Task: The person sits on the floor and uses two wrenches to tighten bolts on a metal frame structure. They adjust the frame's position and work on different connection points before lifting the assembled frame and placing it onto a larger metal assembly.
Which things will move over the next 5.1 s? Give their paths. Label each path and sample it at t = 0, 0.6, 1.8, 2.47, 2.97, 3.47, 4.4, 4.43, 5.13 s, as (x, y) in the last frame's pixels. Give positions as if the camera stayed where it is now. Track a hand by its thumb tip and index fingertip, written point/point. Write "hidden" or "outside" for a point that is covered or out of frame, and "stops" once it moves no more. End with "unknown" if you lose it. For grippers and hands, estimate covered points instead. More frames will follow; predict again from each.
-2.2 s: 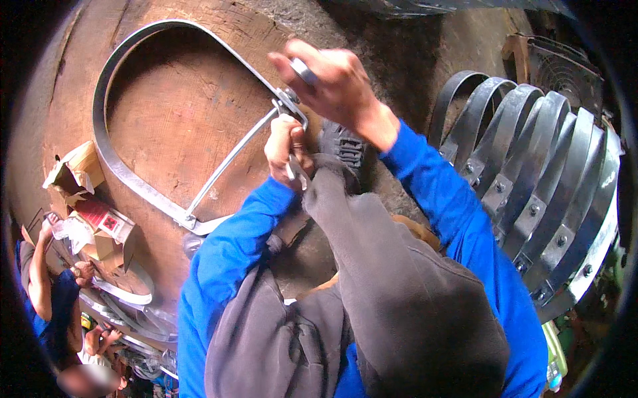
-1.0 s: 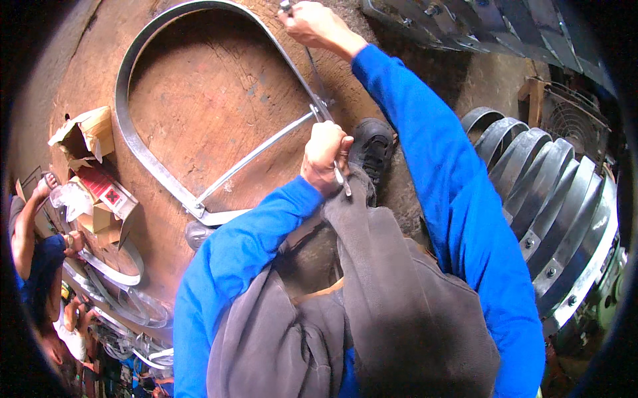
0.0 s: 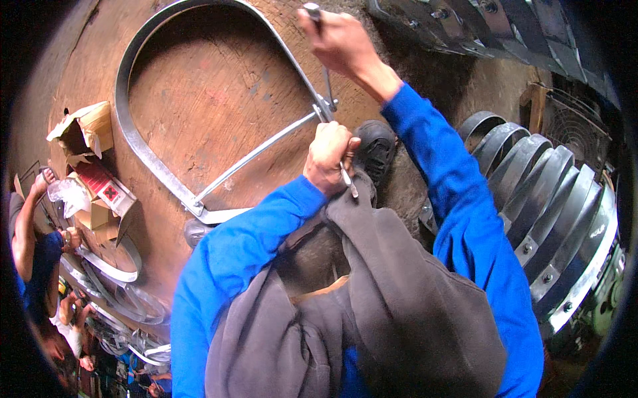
steel combination wrench: (336, 152) (343, 152) (344, 153) (344, 153) (342, 148) (344, 148) (213, 152) (193, 158) (154, 228)
steel combination wrench: (324, 60) (370, 114) (352, 87) (323, 60) (316, 56) (319, 58) (389, 62) (393, 68) (193, 203)
left hand: (356, 140)/(349, 145) (362, 141)/(354, 145) (368, 144)/(356, 147) (367, 142)/(357, 147) (362, 135)/(353, 139) (370, 145)/(355, 149) (199, 134)/(238, 141) (153, 136)/(199, 143) (130, 219)/(156, 215)
right hand: (300, 21)/(307, 27) (356, 95)/(369, 102) (336, 56)/(347, 59) (299, 15)/(306, 24) (293, 16)/(305, 19) (295, 14)/(309, 18) (384, 4)/(380, 20) (404, 11)/(395, 25) (176, 187)/(196, 188)

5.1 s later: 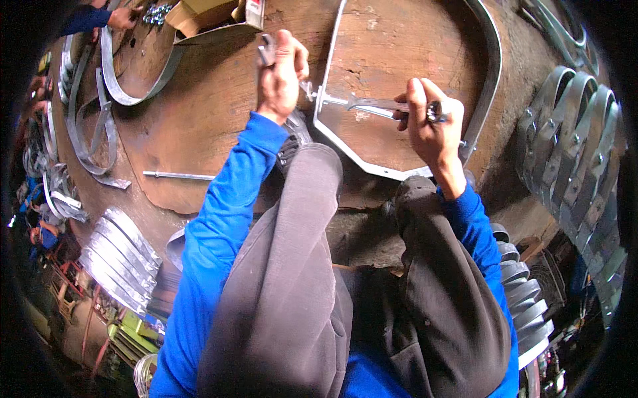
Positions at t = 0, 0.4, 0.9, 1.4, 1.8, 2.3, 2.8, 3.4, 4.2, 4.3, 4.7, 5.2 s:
steel combination wrench: (284, 70) (314, 48) (298, 108) (316, 129) (309, 126) (305, 131) (308, 103) (302, 127) (296, 120) stops
steel combination wrench: (389, 105) (345, 101) (342, 83) (331, 67) (337, 52) (349, 53) (320, 112) (317, 82) (461, 103) (496, 119) (507, 129) (474, 105)
left hand: (281, 33)/(298, 63) (329, 13)/(328, 44) (316, 85)/(315, 108) (333, 113)/(331, 120) (322, 112)/(316, 126) (315, 119)/(315, 129) (320, 149)/(337, 128) (311, 112)/(320, 118) (291, 107)/(293, 130) (285, 105)/(293, 127) (299, 101)/(298, 129) (299, 97)/(293, 123)
right hand: (408, 82)/(403, 100) (341, 85)/(355, 95) (329, 51)/(333, 55) (319, 24)/(320, 53) outside outside/(353, 3) (283, 132)/(302, 134) (306, 60)/(320, 84) (471, 48)/(450, 65) (549, 81)/(530, 91) (540, 86)/(523, 108) (498, 57)/(493, 57)

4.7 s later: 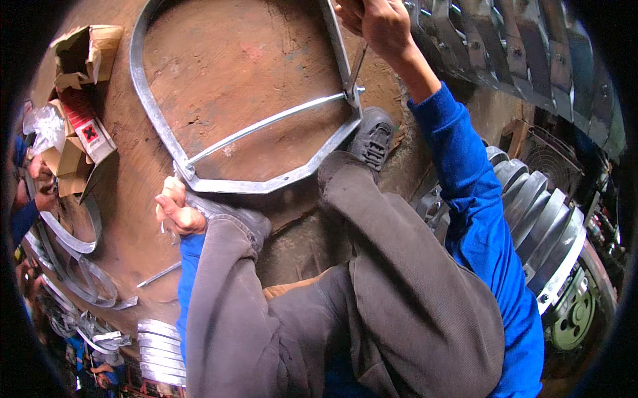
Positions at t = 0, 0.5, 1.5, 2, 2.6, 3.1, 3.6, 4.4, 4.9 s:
steel combination wrench: (170, 201) (173, 203) (176, 204) (174, 201) (181, 204) (189, 203) (183, 215) (146, 163) (159, 158)
steel combination wrench: (362, 50) (339, 42) (390, 99) (386, 117) (377, 130) (375, 133) (361, 133) (374, 127) (374, 119)
left hand: (156, 198)/(179, 209) (155, 193)/(174, 207) (160, 191)/(180, 203) (158, 182)/(177, 198) (170, 184)/(187, 195) (181, 190)/(190, 188) (176, 215)/(190, 212) (130, 136)/(152, 163) (142, 123)/(161, 153)
right hand: outside/(364, 9) outside (431, 77)/(406, 97) (402, 122)/(401, 139) (402, 157)/(400, 165) (395, 170)/(396, 175) (383, 163)/(388, 170) (393, 148)/(394, 131) (382, 129)/(391, 136)

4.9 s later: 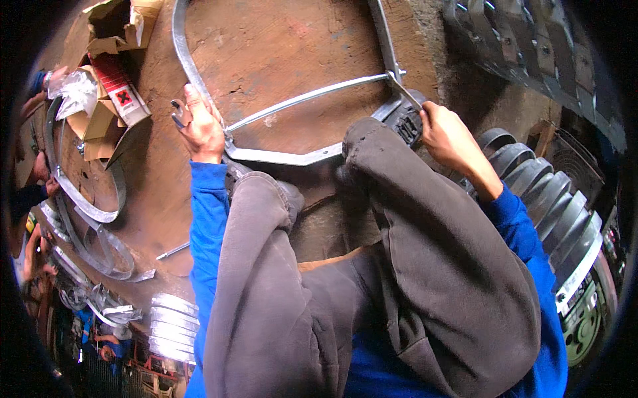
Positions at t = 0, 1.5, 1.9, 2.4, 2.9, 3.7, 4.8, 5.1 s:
metal loop frame with cross rod: (304, 97) (308, 96) (315, 93) (306, 94) (279, 115) (553, 350) (541, 293) (540, 284)
steel combination wrench: (197, 123) (203, 133) (287, 2) (330, 10) stops
steel combination wrench: (414, 101) (390, 129) (324, 35) (294, 22) stops
left hand: (184, 88)/(202, 117) (192, 97)/(204, 131) (288, 11)/outside (263, 121)/(243, 126) (206, 140)/(179, 158) unknown
right hand: (421, 111)/(428, 119) (403, 144)/(401, 135) (368, 51)/(365, 35) (335, 94)/(350, 82) (331, 101)/(357, 88) unknown

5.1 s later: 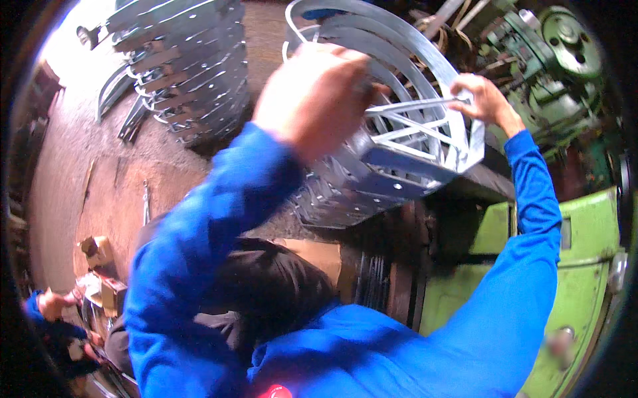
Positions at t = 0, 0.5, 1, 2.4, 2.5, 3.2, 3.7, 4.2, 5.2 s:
metal loop frame with cross rod: (411, 105) (414, 100) (416, 104) (408, 132) stops
left hand: (369, 90)/(356, 78) (99, 180)/(99, 175) (102, 202)/(102, 197) (116, 239)/(119, 234) (117, 238)/(121, 235) (115, 241)/(119, 238) (113, 245)/(117, 241) (115, 250)/(117, 248) (145, 371)/(159, 370)
right hand: (451, 105)/(457, 93) (463, 176)/(459, 163) (460, 180)/(450, 158) (366, 228)/(361, 216) (370, 222)/(364, 208) (357, 228)/(350, 217) (350, 235)/(340, 224) (343, 238)/(333, 230) (148, 240)/(169, 224)

